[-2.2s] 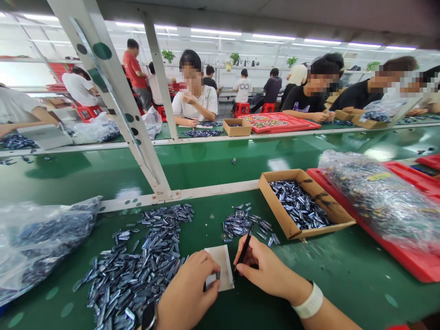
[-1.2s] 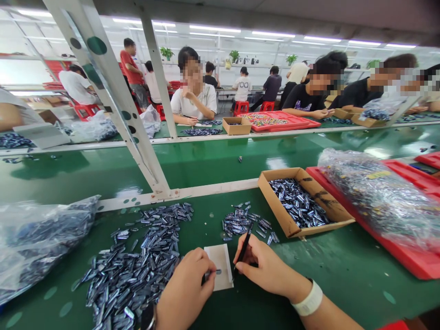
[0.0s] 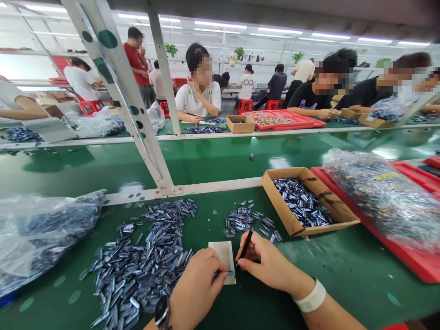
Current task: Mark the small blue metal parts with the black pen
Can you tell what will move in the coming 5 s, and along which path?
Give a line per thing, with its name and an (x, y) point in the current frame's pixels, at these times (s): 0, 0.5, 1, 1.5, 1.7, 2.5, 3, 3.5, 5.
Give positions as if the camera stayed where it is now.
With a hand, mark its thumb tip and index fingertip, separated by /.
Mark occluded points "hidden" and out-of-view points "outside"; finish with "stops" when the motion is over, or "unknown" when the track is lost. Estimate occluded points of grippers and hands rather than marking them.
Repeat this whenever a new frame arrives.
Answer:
black pen: (245, 246) (246, 245) (246, 246) (246, 247) (246, 247) (248, 244) (247, 245) (247, 245) (270, 221)
right hand: (240, 265)/(241, 252) (239, 264)/(241, 252) (236, 261)/(242, 251) (238, 264)/(241, 255) (240, 265)/(241, 256) (237, 258)/(242, 249) (236, 258)/(243, 248) (236, 258)/(241, 250) (251, 225)/(259, 223)

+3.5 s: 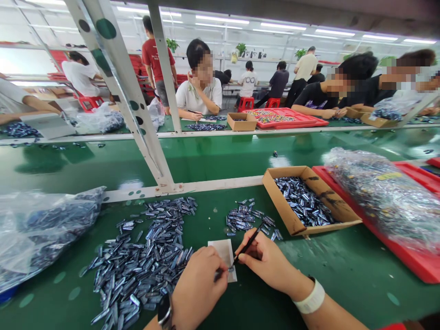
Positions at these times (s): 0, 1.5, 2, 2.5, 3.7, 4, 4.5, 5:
black pen: (248, 244) (271, 220) (261, 224) (252, 235) (245, 247) (245, 249) (247, 243) (248, 243)
right hand: (237, 256)/(242, 248) (252, 224)/(260, 221) (244, 232)/(254, 225) (243, 250)/(246, 237) (239, 270)/(238, 260) (239, 271)/(237, 262) (235, 260)/(241, 250) (235, 261)/(239, 252)

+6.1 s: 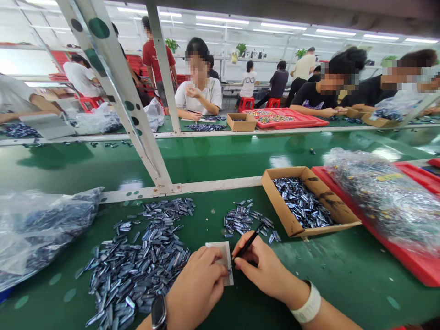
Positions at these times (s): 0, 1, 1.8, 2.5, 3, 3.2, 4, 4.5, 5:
black pen: (247, 244) (271, 225) (264, 230) (256, 230) (250, 225) (241, 228) stops
left hand: (215, 278)/(227, 283) (171, 233)/(176, 228) (161, 234)/(174, 221) (204, 269)/(214, 272) (212, 268)/(218, 277) (213, 267)/(218, 276) (214, 263)/(219, 269) stops
right hand: (235, 262)/(237, 253) (251, 232)/(256, 229) (247, 239)/(251, 235) (241, 238)/(246, 234) (234, 233)/(242, 230) (227, 231)/(236, 230) stops

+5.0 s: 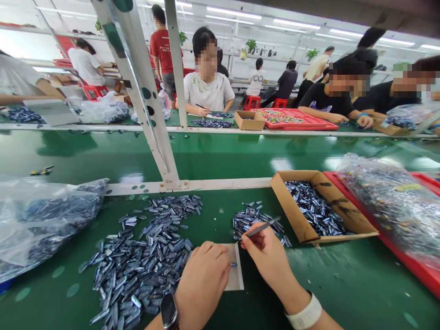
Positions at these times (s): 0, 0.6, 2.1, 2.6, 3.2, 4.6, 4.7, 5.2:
black pen: (256, 230) (255, 232) (254, 241) (254, 240) (287, 225) (258, 230) stops
left hand: (224, 265)/(229, 272) (224, 266)/(230, 272) (222, 266)/(228, 274) (223, 266)/(232, 270) (184, 241)/(191, 243) (219, 260)/(223, 267) stops
right hand: (240, 235)/(248, 235) (240, 236)/(247, 236) (240, 251)/(247, 246) (241, 250)/(246, 246) (269, 225)/(277, 224) (242, 237)/(250, 233) (242, 236)/(251, 233) (248, 234)/(254, 232)

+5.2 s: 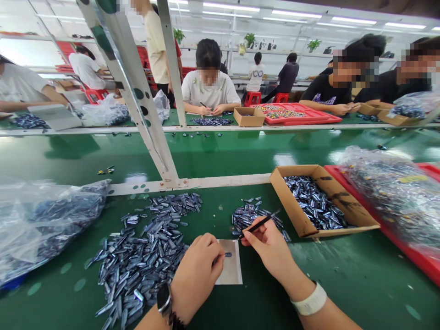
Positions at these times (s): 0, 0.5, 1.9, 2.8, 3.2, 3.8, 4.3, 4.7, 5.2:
black pen: (258, 225) (251, 232) (249, 233) (248, 236) stops
right hand: (245, 229)/(252, 227) (237, 237)/(246, 236) (235, 241)/(243, 237) (237, 242)/(243, 239) stops

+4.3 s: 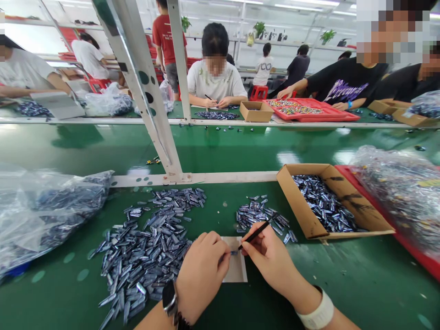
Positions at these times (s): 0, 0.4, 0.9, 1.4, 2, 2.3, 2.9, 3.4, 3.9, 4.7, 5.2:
black pen: (254, 236) (253, 235) (253, 235) (286, 222) (259, 229) (266, 224) (259, 226) (262, 225) (261, 225) (254, 234) (254, 234)
left hand: (223, 253)/(227, 262) (223, 253)/(227, 262) (223, 255)/(231, 261) (201, 231)/(209, 230) (187, 220)/(190, 224) (202, 229)/(204, 234) (221, 255)/(227, 261) stops
right hand: (241, 240)/(247, 238) (241, 240)/(246, 238) (241, 241)/(246, 238) (259, 227)/(265, 226) (246, 235)/(251, 230) (252, 229)/(259, 222) (246, 231)/(254, 225) (247, 229)/(255, 225) (246, 229)/(255, 226) (241, 239)/(248, 236) (240, 238)/(247, 236)

